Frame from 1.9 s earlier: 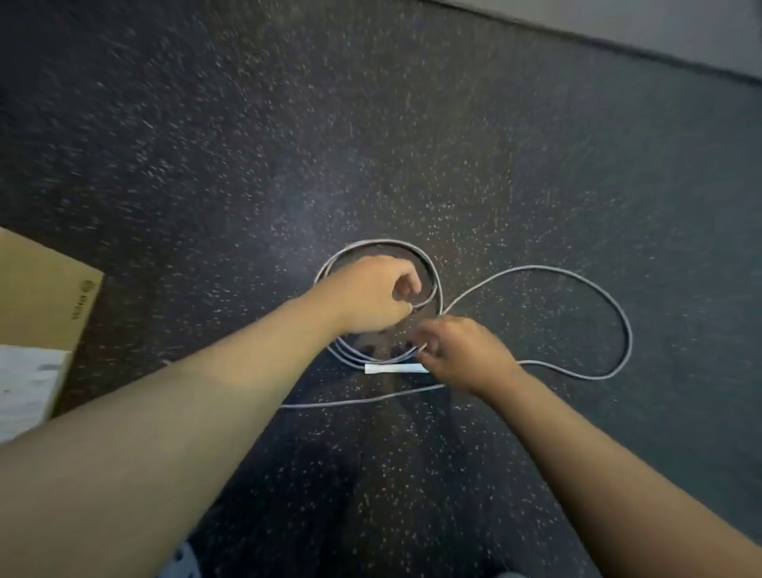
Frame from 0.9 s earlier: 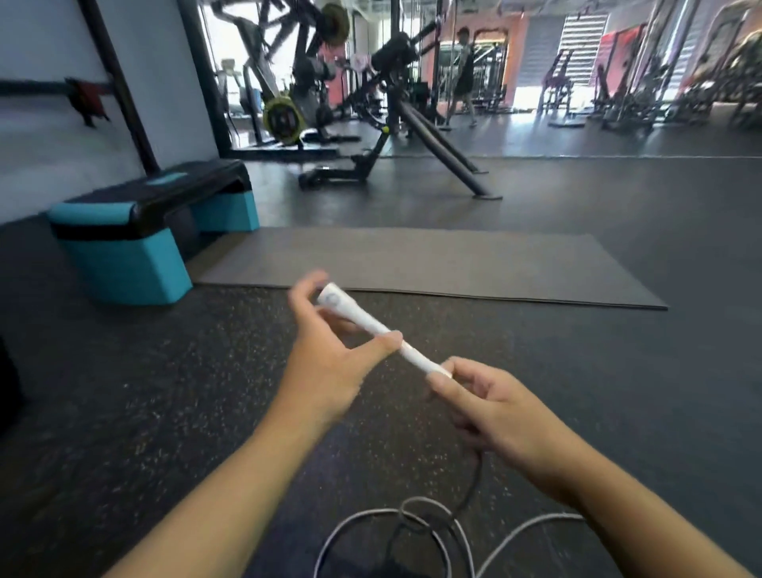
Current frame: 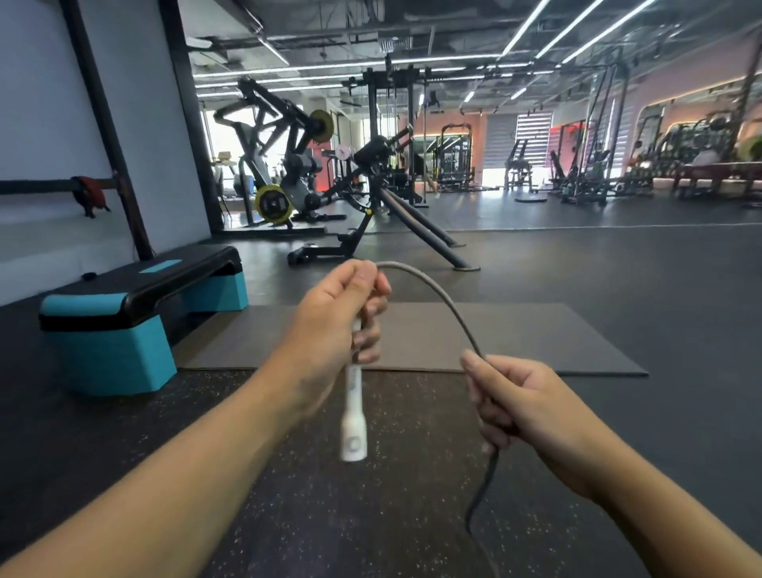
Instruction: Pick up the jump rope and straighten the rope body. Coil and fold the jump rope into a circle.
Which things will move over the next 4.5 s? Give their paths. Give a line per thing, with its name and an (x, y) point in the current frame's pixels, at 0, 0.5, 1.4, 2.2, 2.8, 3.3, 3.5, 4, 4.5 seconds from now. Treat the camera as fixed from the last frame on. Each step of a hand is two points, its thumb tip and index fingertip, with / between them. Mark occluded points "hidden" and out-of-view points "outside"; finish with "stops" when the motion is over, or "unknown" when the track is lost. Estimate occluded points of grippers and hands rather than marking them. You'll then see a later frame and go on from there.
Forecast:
gray jump rope with white handles: (363, 346) (390, 287) (402, 290) (409, 309) (360, 185) (401, 227) (419, 258) (463, 344) (429, 355)
left hand: (370, 265)/(385, 291) (318, 276)/(311, 266) (402, 165)/(416, 220) (412, 293)/(348, 322) (328, 165)/(355, 184) (394, 235)/(438, 238) (410, 259)/(346, 276) (427, 263)/(456, 243) (386, 310)/(407, 294)
right hand: (466, 353)/(474, 398) (430, 271)/(427, 289) (407, 293)/(401, 325) (516, 291)/(571, 317) (465, 254)/(447, 260) (418, 240)/(405, 254) (440, 207)/(425, 258) (423, 297)/(453, 318) (408, 332)/(436, 365)

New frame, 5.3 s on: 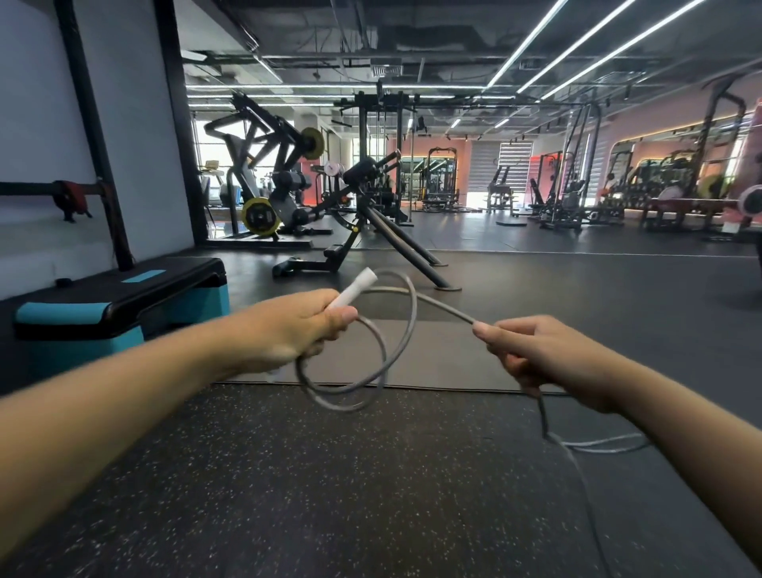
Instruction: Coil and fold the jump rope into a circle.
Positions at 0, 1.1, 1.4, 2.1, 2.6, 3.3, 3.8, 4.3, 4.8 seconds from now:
gray jump rope with white handles: (351, 328) (424, 374) (438, 386) (425, 346) (416, 406) (372, 265) (386, 280) (414, 358) (419, 389)
left hand: (359, 305)/(345, 334) (422, 317)/(435, 299) (464, 352)/(449, 325) (432, 294)/(414, 295) (440, 367)/(392, 382) (350, 245)/(353, 278) (376, 293)/(424, 304) (421, 317)/(430, 308) (448, 346)/(446, 343)
right hand: (472, 329)/(500, 362) (418, 310)/(427, 315) (442, 271)/(436, 299) (416, 327)/(413, 346) (399, 389)/(418, 389) (442, 283)/(414, 320) (397, 299)/(393, 320) (424, 333)/(445, 344) (421, 374)/(426, 294)

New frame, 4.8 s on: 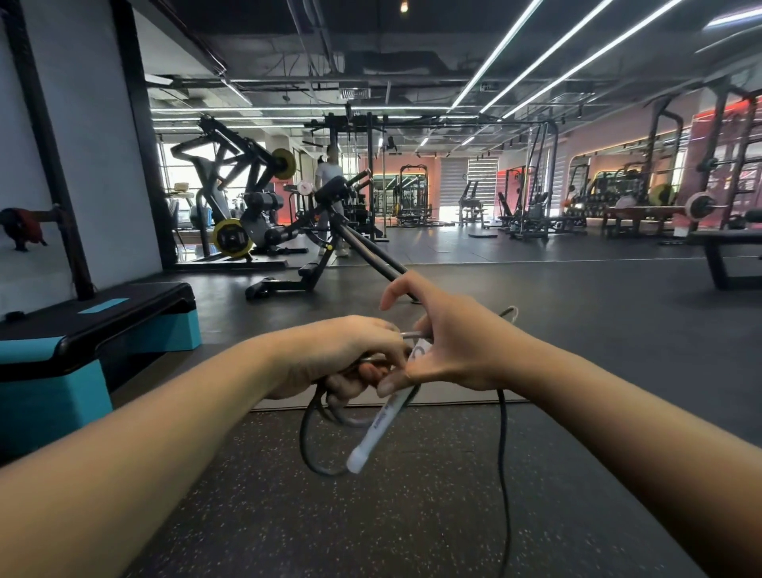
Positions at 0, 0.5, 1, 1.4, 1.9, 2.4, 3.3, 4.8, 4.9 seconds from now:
gray jump rope with white handles: (381, 411) (373, 427) (335, 365) (345, 331) (349, 349) (372, 360) (306, 382) (379, 330) (394, 342)
left hand: (407, 366)/(407, 362) (432, 349)/(395, 378) (324, 266)/(352, 307) (266, 269)/(304, 282) (264, 318)/(297, 336) (348, 359)/(322, 364) (331, 326)/(320, 348) (377, 346)/(354, 340) (375, 329)/(320, 287)
right hand: (382, 396)/(384, 313) (385, 397)/(391, 323) (484, 366)/(439, 372) (399, 361)/(376, 368) (361, 351)/(358, 361) (397, 326)/(402, 337) (431, 353)/(476, 381) (402, 309)/(396, 340) (403, 317)/(405, 346)

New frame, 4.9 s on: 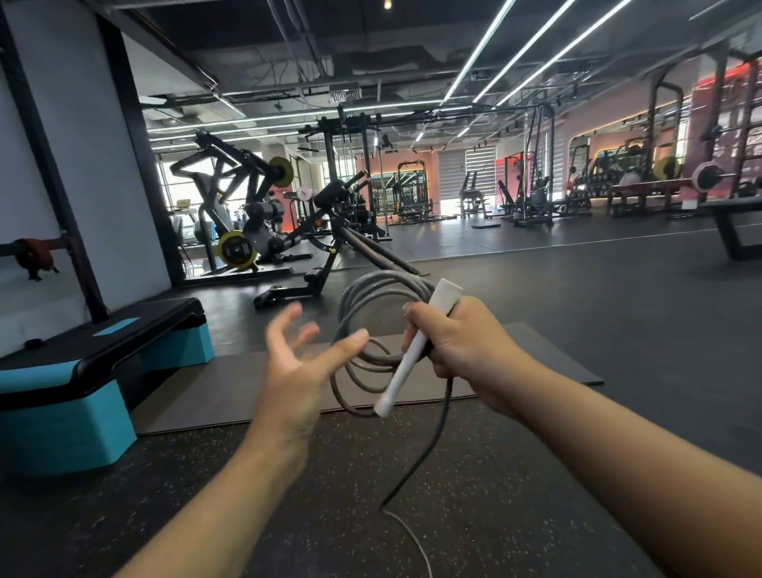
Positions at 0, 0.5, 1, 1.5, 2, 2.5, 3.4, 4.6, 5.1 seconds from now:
gray jump rope with white handles: (399, 340) (415, 393) (413, 395) (425, 407) (447, 404) (389, 368) (391, 250) (380, 355) (383, 384)
left hand: (378, 328)/(320, 291) (433, 310)/(419, 299) (387, 337)/(402, 337) (402, 362)/(411, 352) (415, 368)/(423, 369) (369, 359)/(370, 370) (412, 279)/(410, 285) (394, 334)/(400, 311) (401, 366)/(384, 376)
right hand: (406, 314)/(410, 343) (381, 359)/(397, 324) (386, 363)/(396, 351) (392, 361)/(391, 297) (424, 365)/(380, 260) (480, 313)/(511, 330) (369, 284)/(378, 284) (400, 385)/(402, 369) (408, 411)/(418, 383)

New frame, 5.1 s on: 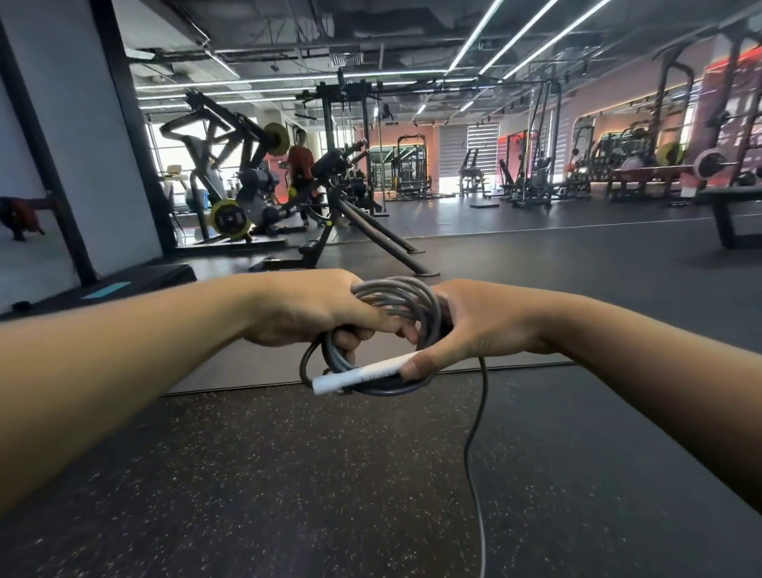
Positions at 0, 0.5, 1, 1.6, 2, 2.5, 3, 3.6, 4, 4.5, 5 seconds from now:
gray jump rope with white handles: (381, 346) (378, 356) (387, 362) (361, 235) (371, 235) (382, 248) (354, 336) (361, 355) (324, 354) (327, 224) (363, 245)
left hand: (399, 329)/(382, 339) (387, 351)/(388, 355) (421, 351)/(402, 351) (336, 195)/(348, 215) (336, 213)/(365, 218) (346, 222)/(366, 261) (344, 309)/(254, 246) (383, 331)/(360, 339) (338, 302)/(333, 319) (290, 211)/(309, 227) (349, 241)/(361, 265)
right hand: (405, 373)/(416, 346) (408, 343)/(417, 291) (400, 291)/(404, 298) (441, 221)/(433, 275) (360, 246)/(390, 256) (399, 259)/(383, 286) (370, 310)/(384, 338) (378, 316)/(391, 315) (410, 303)/(452, 330) (401, 305)/(372, 294) (369, 244)/(364, 273)

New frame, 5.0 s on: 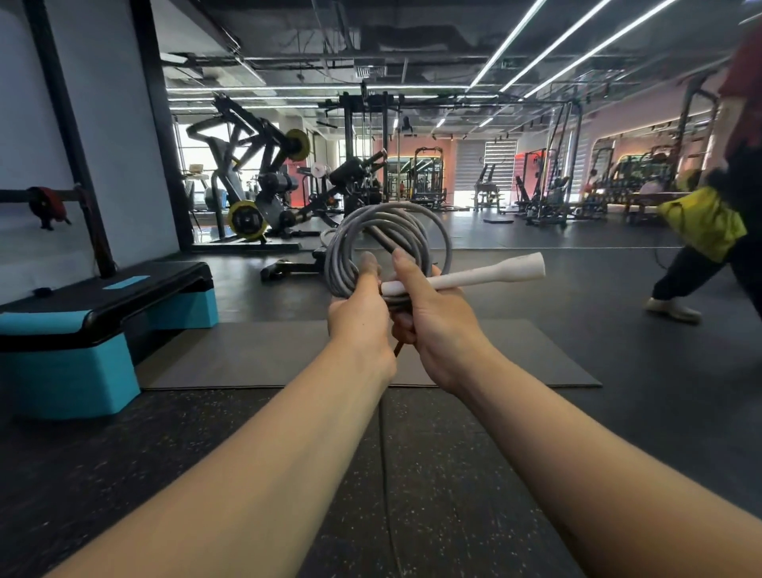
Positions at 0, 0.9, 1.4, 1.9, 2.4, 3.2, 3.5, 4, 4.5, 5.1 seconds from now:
gray jump rope with white handles: (387, 256) (407, 363) (335, 287) (362, 228) (377, 247) (448, 363) (450, 365) (428, 361) (389, 316) (407, 264)
left hand: (374, 252)/(382, 276) (403, 329)/(412, 330) (319, 265)/(317, 282) (361, 253)/(374, 255) (373, 248)/(412, 267) (420, 347)/(492, 238) (433, 322)/(483, 219) (409, 323)/(401, 323) (367, 297)/(350, 313) (417, 282)/(384, 311)
right hand: (393, 257)/(387, 284) (393, 338)/(414, 338) (470, 275)/(505, 307) (383, 279)/(373, 282) (380, 277)/(385, 279) (421, 327)/(415, 307) (430, 327)/(435, 328) (433, 325)/(455, 342) (492, 269)/(476, 298) (418, 276)/(404, 297)

